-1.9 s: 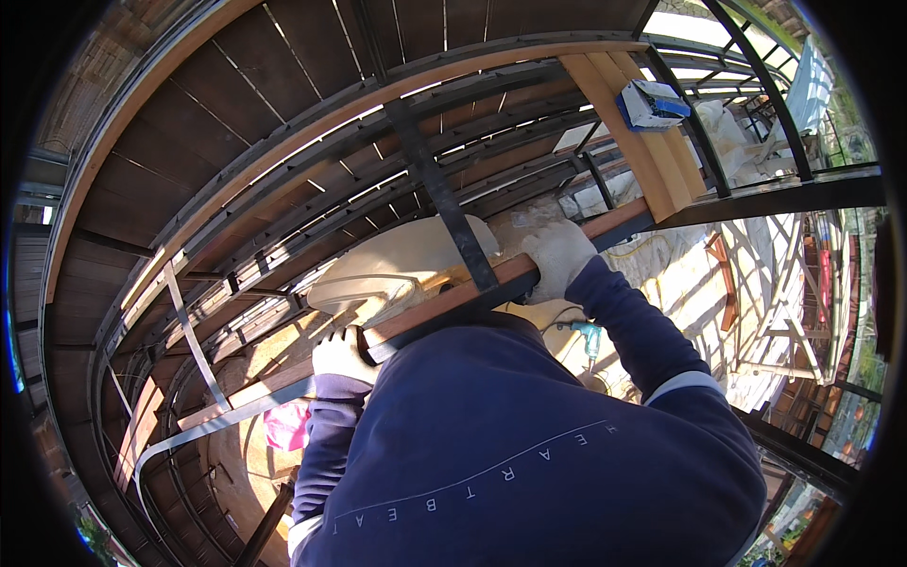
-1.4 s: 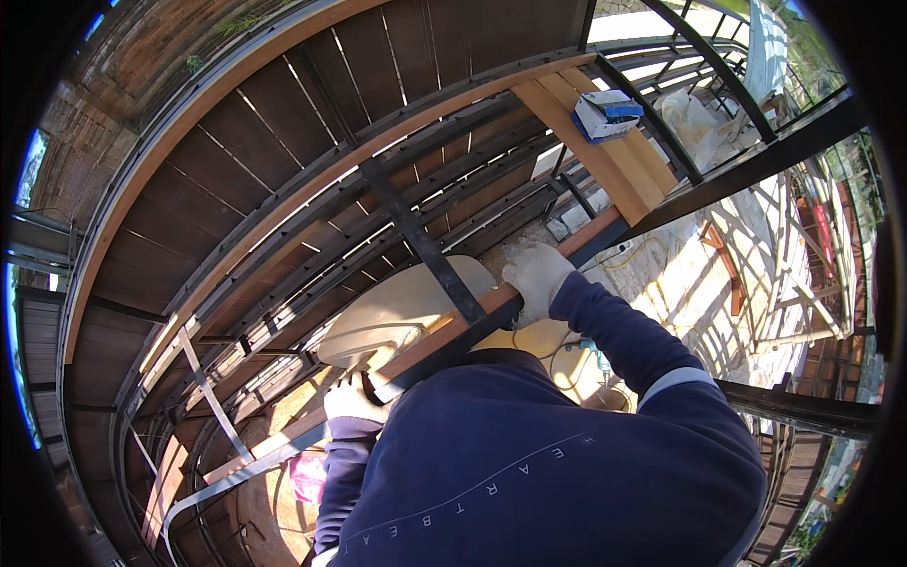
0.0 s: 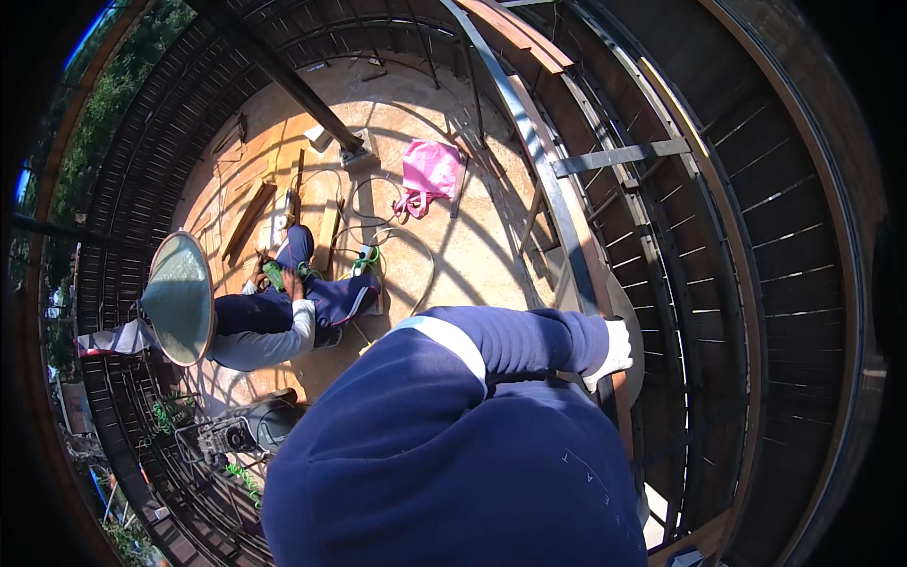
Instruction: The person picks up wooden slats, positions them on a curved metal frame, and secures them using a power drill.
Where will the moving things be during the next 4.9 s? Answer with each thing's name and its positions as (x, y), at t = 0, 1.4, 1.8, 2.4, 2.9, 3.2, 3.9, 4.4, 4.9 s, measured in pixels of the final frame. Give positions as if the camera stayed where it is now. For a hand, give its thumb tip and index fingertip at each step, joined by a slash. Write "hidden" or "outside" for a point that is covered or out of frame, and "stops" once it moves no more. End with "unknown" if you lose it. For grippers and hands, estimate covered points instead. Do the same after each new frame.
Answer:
long reddish wooden slat: (618, 380) (615, 398) (613, 404) (630, 429) (618, 424) (623, 422) (616, 379) (604, 299) (604, 314)
left hand: (589, 386)/(615, 361) (589, 385)/(614, 361) (579, 376)/(607, 340) (593, 406)/(631, 382) (594, 414)/(631, 394) (589, 421)/(630, 393) (604, 382)/(610, 366) (613, 357)/(617, 354) (611, 389)/(619, 388)
right hand: (629, 489)/(638, 486) (624, 495)/(634, 496) (627, 483)/(629, 492) (634, 478)/(631, 488) (469, 418)/(467, 423) (416, 435)/(413, 433) (462, 473)/(456, 468) (493, 503)/(487, 498) (511, 503)/(504, 498)

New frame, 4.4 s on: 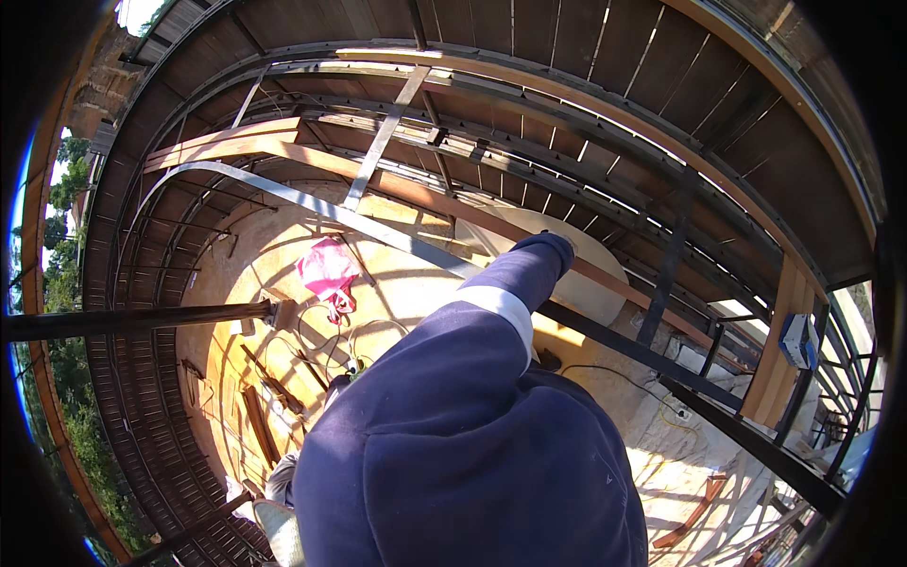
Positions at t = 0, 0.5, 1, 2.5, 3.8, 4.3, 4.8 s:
long reddish wooden slat: (507, 230) (518, 240) (539, 260) hidden (635, 265) (471, 201) (280, 207)
left hand: (561, 260)/(563, 253) (583, 284)/(591, 275) (630, 306)/(630, 301) (631, 348)/(652, 332) (572, 224)/(585, 205) (395, 191)/(403, 164) (212, 229)/(215, 205)
right hand: (596, 450)/(590, 449) (607, 437)/(601, 437) (603, 451)/(597, 449) (534, 440)/(524, 437) (562, 446)/(562, 444) (637, 340)/(676, 306) (569, 261)/(571, 233)

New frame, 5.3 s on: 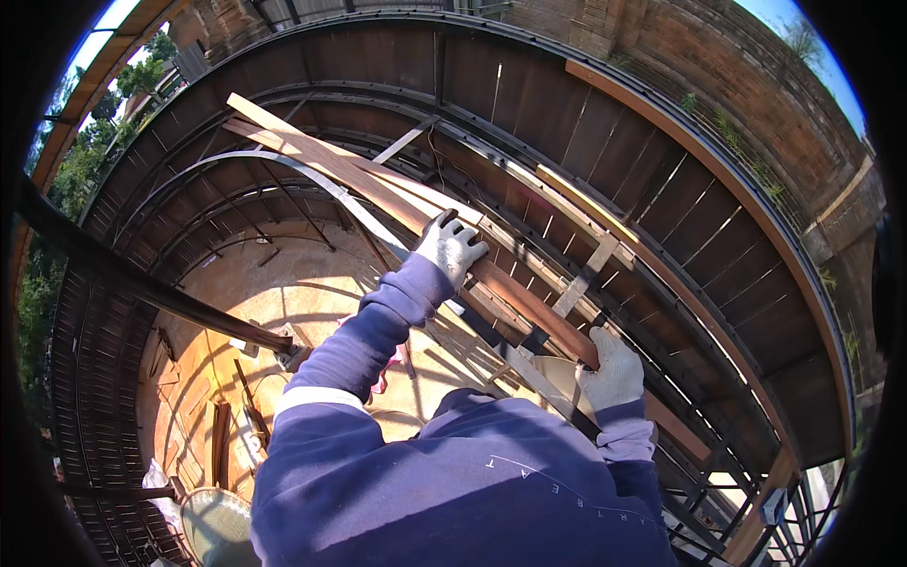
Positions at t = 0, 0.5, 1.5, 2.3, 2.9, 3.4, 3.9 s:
long reddish wooden slat: (479, 266) (550, 299) hidden hidden hidden hidden hidden
left hand: (461, 261)/(478, 248) (406, 220)/(413, 213) (671, 437)/(692, 423) (705, 525)/(722, 503) (716, 495)/(730, 483) (730, 505)/(735, 498) (704, 521)/(716, 510)
right hand: (590, 364)/(601, 334) (590, 392)/(609, 374) (589, 561)/(594, 560) (450, 560)/(446, 558) outside (564, 560)/(549, 561) outside

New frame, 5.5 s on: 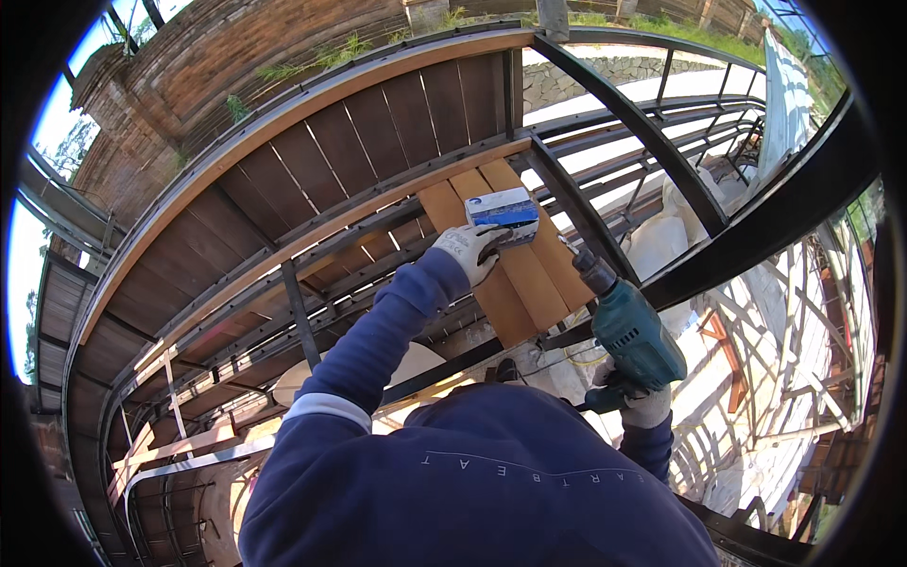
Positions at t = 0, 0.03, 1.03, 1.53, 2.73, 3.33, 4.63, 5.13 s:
teal corded power drill: (633, 333) (634, 328) (615, 270) (620, 265) (544, 289) (407, 427) (403, 460) (410, 448)
small metal screw: hidden hidden hidden hidden (431, 285) hidden (334, 466) (310, 462)
left hand: (491, 257)/(498, 234) (493, 254)/(499, 231) (513, 218)/(508, 209) (515, 212)/(507, 195) (423, 300)/(423, 294) (339, 458)/(339, 446) (334, 485)/(331, 477) (298, 473)/(293, 469)
right hand: (626, 367)/(617, 351) (629, 363)/(619, 346) (632, 327)/(612, 296) (632, 323)/(615, 290) (583, 333)/(563, 294) (455, 429)/(433, 404) (446, 472)/(425, 444) (453, 464)/(432, 427)

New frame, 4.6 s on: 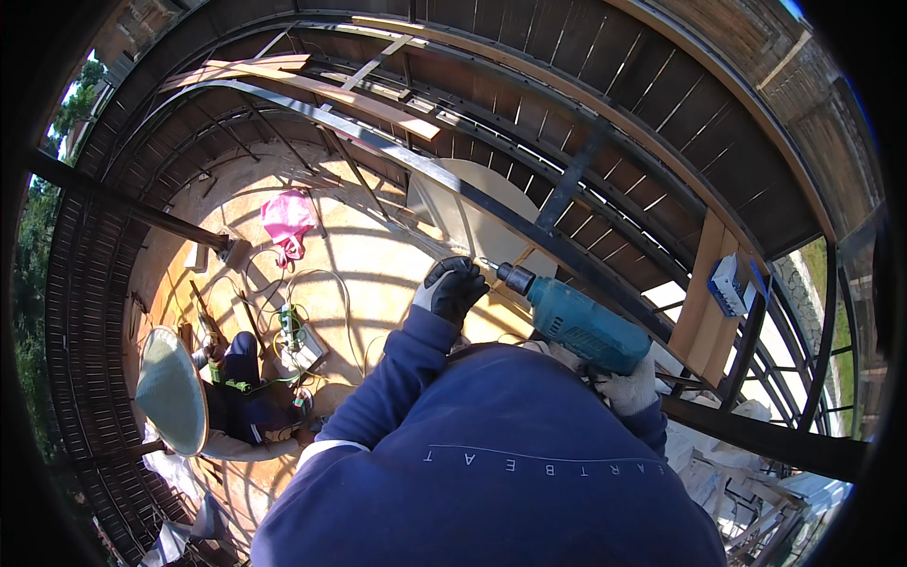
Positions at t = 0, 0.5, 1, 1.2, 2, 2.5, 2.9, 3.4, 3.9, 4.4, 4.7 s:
teal corded power drill: (585, 326) (602, 325) (609, 314) (607, 315) (602, 313) (603, 306) (604, 309) (625, 268) (637, 255) (635, 279) (621, 273)
small metal screw: (480, 261) (498, 236) (485, 217) (482, 217) (482, 211) (481, 207) hidden hidden hidden (560, 222) (552, 223)
left hand: (458, 272)/(462, 265) (471, 228)/(474, 221) (471, 220)/(480, 213) (467, 221)/(477, 214) (467, 223)/(481, 203) (474, 215)/(487, 193) (529, 220)/(541, 213) (557, 210)/(563, 210) (571, 201)/(574, 203) (577, 253)/(587, 246) (560, 245)/(579, 243)
right hand: (593, 370)/(595, 335) (605, 370)/(616, 331) (613, 359)/(622, 321) (609, 357)/(616, 322) (607, 370)/(615, 314) (600, 356)/(610, 313) (617, 367)/(635, 302) (648, 323)/(660, 276) (654, 294)/(663, 249) (640, 314)/(654, 269) (625, 307)/(642, 263)

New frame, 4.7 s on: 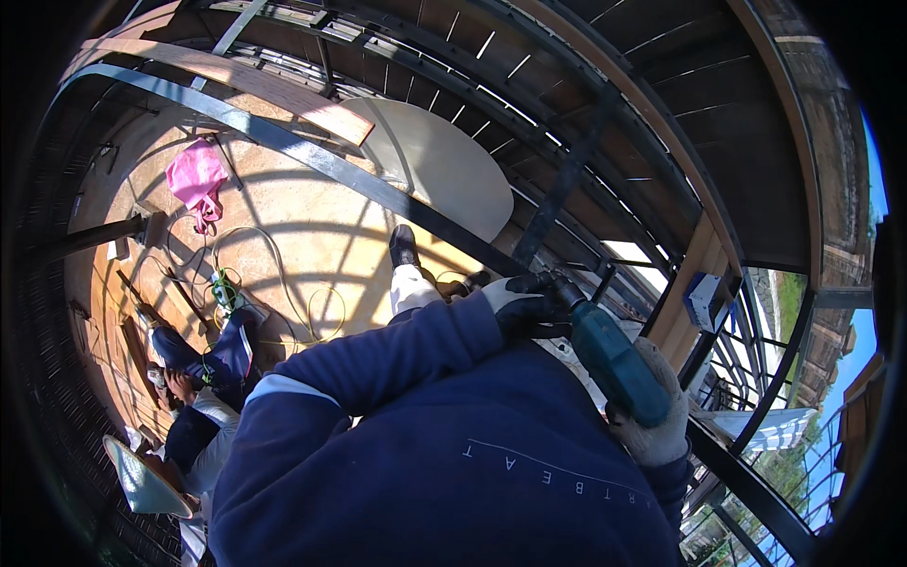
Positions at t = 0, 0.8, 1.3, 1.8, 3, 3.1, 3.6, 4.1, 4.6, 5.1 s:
teal corded power drill: (616, 360) (610, 350) (607, 345) (621, 351) (628, 354) (629, 355) (628, 354) (635, 353) (628, 355) (629, 358)
small metal screw: (541, 262) hidden hidden hidden (522, 247) stops
left hand: (549, 298)/(569, 282) (533, 293)/(556, 293) (531, 288)/(557, 289) (574, 396)/(638, 300) (618, 355)/(680, 311) (620, 355)/(680, 310) (616, 355)/(680, 311) (623, 354)/(686, 300) (614, 355)/(677, 321) (624, 356)/(680, 304)
right hand: (614, 413)/(640, 345) (608, 409)/(635, 330) (610, 409)/(636, 325) (607, 399)/(623, 321) (602, 381)/(615, 326) (603, 380)/(616, 327) (603, 378)/(615, 322) (605, 371)/(616, 320) (605, 376)/(617, 323) (610, 384)/(621, 325)

